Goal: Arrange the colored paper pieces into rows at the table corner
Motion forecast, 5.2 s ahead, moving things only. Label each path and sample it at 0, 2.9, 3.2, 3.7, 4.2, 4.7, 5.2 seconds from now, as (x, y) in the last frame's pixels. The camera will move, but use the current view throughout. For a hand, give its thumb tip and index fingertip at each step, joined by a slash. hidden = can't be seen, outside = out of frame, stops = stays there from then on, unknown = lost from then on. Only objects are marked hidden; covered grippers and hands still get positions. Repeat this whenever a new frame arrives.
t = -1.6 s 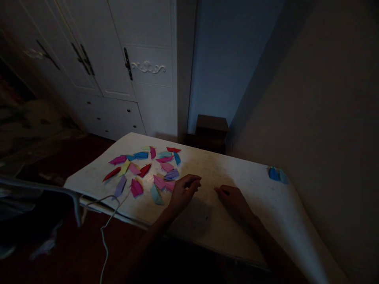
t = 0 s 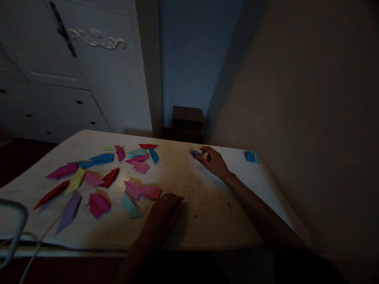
lavender folded paper piece: (196, 154) (240, 152) (241, 155) stops
pink folded paper piece: (134, 189) (134, 189) (134, 189) (134, 189) (134, 189) (137, 187) (137, 181)
right hand: (197, 157)/(199, 151) (230, 159)/(235, 154) (226, 160)/(224, 158) (198, 188)/(204, 195) (198, 191)/(203, 197) (197, 194)/(194, 195) (198, 193)/(195, 196)

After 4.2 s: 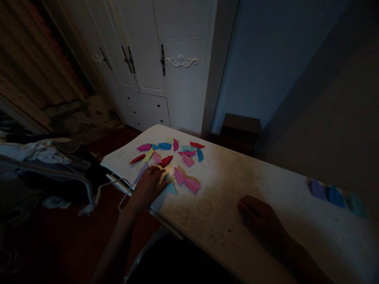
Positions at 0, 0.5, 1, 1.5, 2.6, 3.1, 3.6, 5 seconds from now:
pink folded paper piece: (180, 175) (182, 174) (184, 169) (181, 152) (292, 178) (294, 176) (301, 179) (302, 182)
left hand: (169, 181)/(168, 172) (183, 181)/(180, 171) (179, 170)/(178, 166) (185, 153)/(184, 151) (295, 169)/(299, 169) (295, 178)/(298, 173) (301, 182)/(302, 179) (210, 199)/(214, 201)
right hand: (239, 203)/(243, 213) (237, 206)/(232, 206) (238, 205)/(233, 207) (238, 204)/(234, 207) (236, 203)/(233, 201) (236, 204)/(234, 202) (236, 205)/(233, 202) (240, 204)/(237, 209)

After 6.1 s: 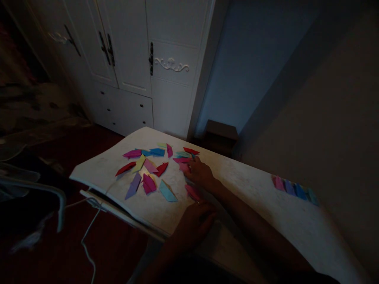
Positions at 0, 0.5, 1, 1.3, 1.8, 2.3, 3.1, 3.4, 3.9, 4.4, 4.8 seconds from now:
pink folded paper piece: (185, 167) (204, 167) (269, 173) (270, 176) (265, 175) (268, 175) stops
left hand: (216, 214)/(220, 214) (215, 215)/(219, 214) (214, 214)/(217, 210) (211, 214)/(213, 210) (209, 214)/(214, 211) (207, 214)/(210, 209) (209, 212)/(212, 208) (212, 214)/(213, 209) (212, 217)/(216, 212) (189, 201)/(192, 195) (192, 199)/(191, 187)
right hand: (186, 171)/(188, 167) (205, 171)/(206, 164) (268, 175)/(269, 174) (270, 176)/(274, 176) (264, 186)/(263, 180) (264, 187)/(266, 180) (232, 203)/(235, 212) (232, 204)/(236, 214) (229, 213)/(235, 223) (234, 215)/(239, 225) (234, 215)/(239, 225)

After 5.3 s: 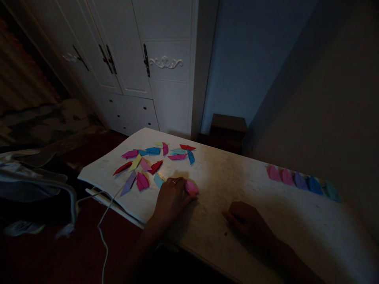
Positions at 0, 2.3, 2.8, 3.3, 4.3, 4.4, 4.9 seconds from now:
pink folded paper piece: (191, 188) (349, 214) stops
left hand: (195, 196)/(189, 184) (363, 228)/(341, 212) (358, 222)/(350, 206) (321, 206)/(318, 197) (172, 212)/(176, 214) (172, 212)/(175, 214) (169, 208)/(170, 209)

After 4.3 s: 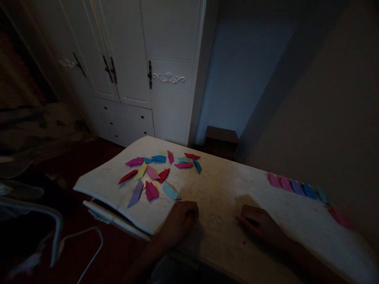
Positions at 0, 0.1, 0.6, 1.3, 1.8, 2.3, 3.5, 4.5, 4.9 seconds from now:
mint green folded paper piece: (185, 159) (185, 159) (185, 159) (182, 163) (187, 168) (193, 190) (237, 197) (301, 202) (323, 204)
left hand: (189, 221)/(193, 223) (189, 222)/(193, 223) (186, 216)/(188, 218) (184, 214)/(184, 216) (180, 200)/(183, 197) (191, 192)/(194, 187) (197, 196)/(196, 199) (252, 233)/(248, 231) (251, 238)/(245, 234)
right hand: (236, 215)/(245, 227) (233, 212)/(241, 224) (199, 172)/(199, 171) (186, 161)/(181, 159) (190, 169)/(189, 162) (196, 192)/(193, 181) (243, 197)/(237, 191) unknown

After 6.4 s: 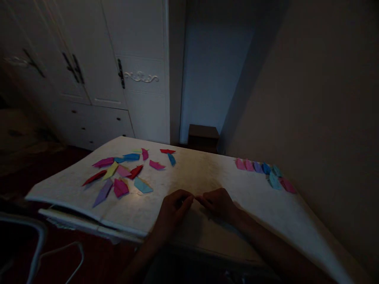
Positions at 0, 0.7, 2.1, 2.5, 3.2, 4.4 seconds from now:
red folded paper piece: (136, 172) (138, 172) (234, 171) (252, 177) (257, 180) (260, 179)
left hand: (192, 196)/(193, 200) (138, 175)/(137, 171) (247, 176)/(233, 168) (258, 174)/(255, 175) (259, 183)/(263, 178) (264, 181)/(264, 175)
right hand: (196, 197)/(205, 207) (198, 222)/(210, 231) (191, 218)/(200, 223) (200, 209)/(201, 206) (207, 206)/(209, 203) (207, 210)/(212, 209)

